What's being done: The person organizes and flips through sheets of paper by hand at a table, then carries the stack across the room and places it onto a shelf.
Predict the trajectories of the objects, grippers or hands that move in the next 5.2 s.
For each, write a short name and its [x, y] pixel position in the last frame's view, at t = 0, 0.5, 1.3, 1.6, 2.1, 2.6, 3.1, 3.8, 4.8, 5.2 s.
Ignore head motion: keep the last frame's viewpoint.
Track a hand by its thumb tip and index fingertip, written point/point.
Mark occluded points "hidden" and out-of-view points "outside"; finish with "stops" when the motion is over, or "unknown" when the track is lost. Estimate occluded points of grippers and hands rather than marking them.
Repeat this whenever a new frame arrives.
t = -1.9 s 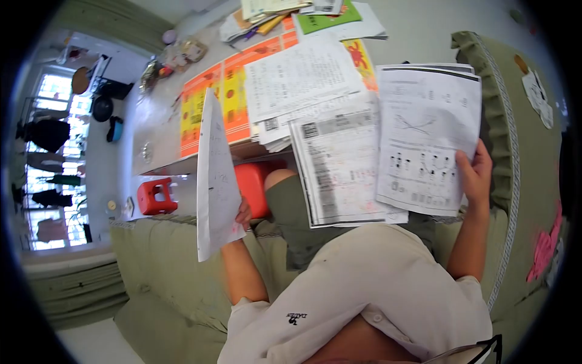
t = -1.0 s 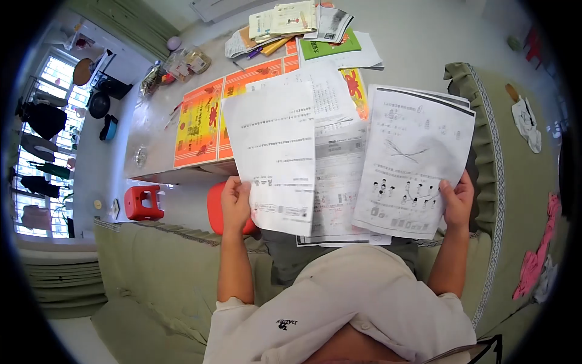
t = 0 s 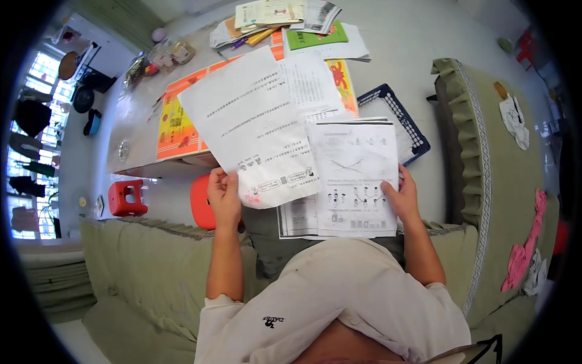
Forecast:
single white test sheet with red mark: [255, 129] [416, 114] [392, 122] [379, 122] stops
bundle of worksheets with cartoon figures: [356, 177] [353, 178] [353, 178] [354, 177] [419, 148] [405, 167] [396, 178] [410, 190] [384, 177] [366, 178]
worksheet with QR code and dark border: [298, 214] [298, 214] [298, 214] [292, 176] [312, 184] hidden hidden hidden hidden hidden
printed sheet with dark ovals: hidden hidden hidden hidden hidden [322, 179] [334, 185] hidden hidden hidden
few white test sheets with handwriting: hidden hidden hidden hidden hidden hidden [298, 163] [328, 178] [310, 173] [295, 161]
left hand: [233, 173]/[232, 171] [313, 195]/[304, 179] [297, 202]/[274, 183] [294, 201]/[272, 185] [284, 203]/[282, 198] [331, 213]/[323, 201] [313, 210]/[307, 207] [316, 206]/[298, 190] [319, 209]/[315, 195] [317, 203]/[315, 188]
right hand: [384, 183]/[395, 165] [426, 147]/[428, 143] [411, 119]/[417, 120] [383, 172]/[382, 166] [432, 168]/[432, 156] [425, 190]/[429, 173] [410, 197]/[411, 175] [414, 199]/[415, 172] [397, 194]/[399, 174] [402, 193]/[403, 183]

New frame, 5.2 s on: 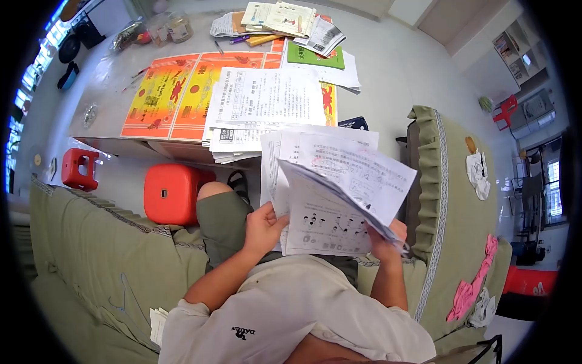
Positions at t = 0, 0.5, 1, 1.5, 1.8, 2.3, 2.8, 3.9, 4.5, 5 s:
bundle of worksheets with cartoon figures: [338, 202] [402, 176] [389, 180] [407, 200] [350, 205] [327, 209] [347, 208] [211, 207] [165, 298] [143, 252]
few white test sheets with handwriting: [275, 173] [270, 110] [269, 101] stops
left hand: [286, 218]/[286, 203] [270, 138]/[266, 132] [278, 124]/[273, 124] [267, 197]/[260, 189] [274, 211]/[274, 204] [300, 224]/[295, 207] [300, 223]/[294, 198] [211, 257]/[199, 246] [172, 322]/[163, 315] [153, 283]/[142, 273]
right hand: [371, 222]/[375, 212] [404, 211]/[421, 195] [394, 215]/[411, 197] [408, 224]/[417, 199] [361, 222]/[363, 198] [344, 226]/[349, 206] [352, 227]/[359, 213] [258, 236]/[251, 219] [237, 245]/[233, 239] [280, 199]/[282, 190]

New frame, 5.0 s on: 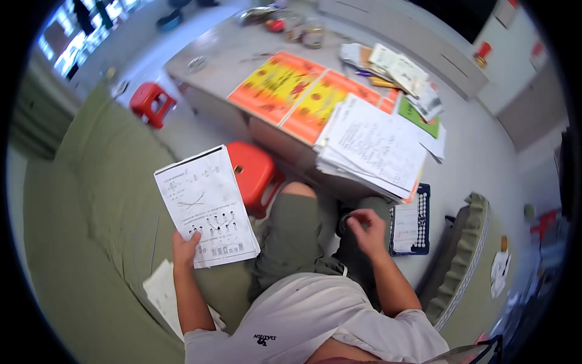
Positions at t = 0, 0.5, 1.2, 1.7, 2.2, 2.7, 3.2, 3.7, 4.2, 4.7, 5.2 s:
bundle of worksheets with cartoon figures: [206, 207] [275, 121] [279, 116] stops
thick stack of white papers: [373, 148] [373, 148] [373, 148] [373, 148] [373, 148] [368, 148] [379, 138] [392, 143] [392, 140] [455, 166] [540, 235]
small purple lighter: [364, 73] [364, 73] [364, 73] [352, 68] [299, 97] stops
left hand: [200, 235]/[194, 222] [254, 130]/[255, 120] [262, 117]/[256, 99] [263, 115]/[256, 98] [259, 110]/[249, 93] [337, 128]/[326, 131] [353, 132]/[349, 126] [349, 120]/[350, 115] [360, 119]/[360, 110] [397, 103]/[390, 121] [538, 192]/[519, 193]
right hand: [352, 222]/[357, 216] [409, 194]/[420, 189] [373, 87]/[371, 81] [350, 74]/[353, 76] [371, 117]/[381, 113] [394, 161]/[412, 161] [397, 161]/[400, 156] [428, 168]/[432, 163] [426, 163]/[420, 160] [485, 199]/[473, 191] [541, 266]/[533, 249]

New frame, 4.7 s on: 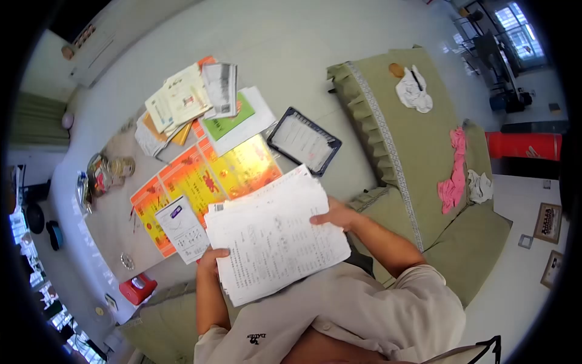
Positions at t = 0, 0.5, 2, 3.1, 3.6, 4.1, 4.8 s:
thick stack of white papers: [276, 237] [378, 163] [382, 34] outside outside outside hidden
left hand: [227, 252]/[230, 231] [353, 180]/[342, 161] [357, 17]/[351, 23] outside outside outside unknown
right hand: [310, 221]/[302, 201] [424, 159]/[406, 143] [419, 47]/[411, 44] outside outside outside unknown

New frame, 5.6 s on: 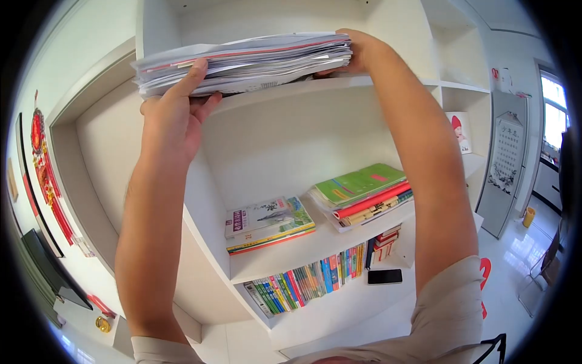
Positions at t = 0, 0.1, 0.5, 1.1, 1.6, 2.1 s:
thick stack of white papers: [244, 64] [243, 66] [243, 77] [245, 77] [237, 80] [245, 82]
left hand: [203, 62]/[197, 64] [202, 80]/[196, 76] [202, 111]/[212, 61] [212, 87]/[209, 76] [204, 126]/[209, 98] [226, 320]/[225, 319]
right hand: [316, 42]/[308, 48] [316, 36]/[313, 50] [275, 91]/[273, 54] [267, 80]/[263, 69] [286, 101]/[280, 82] [395, 263]/[398, 258]

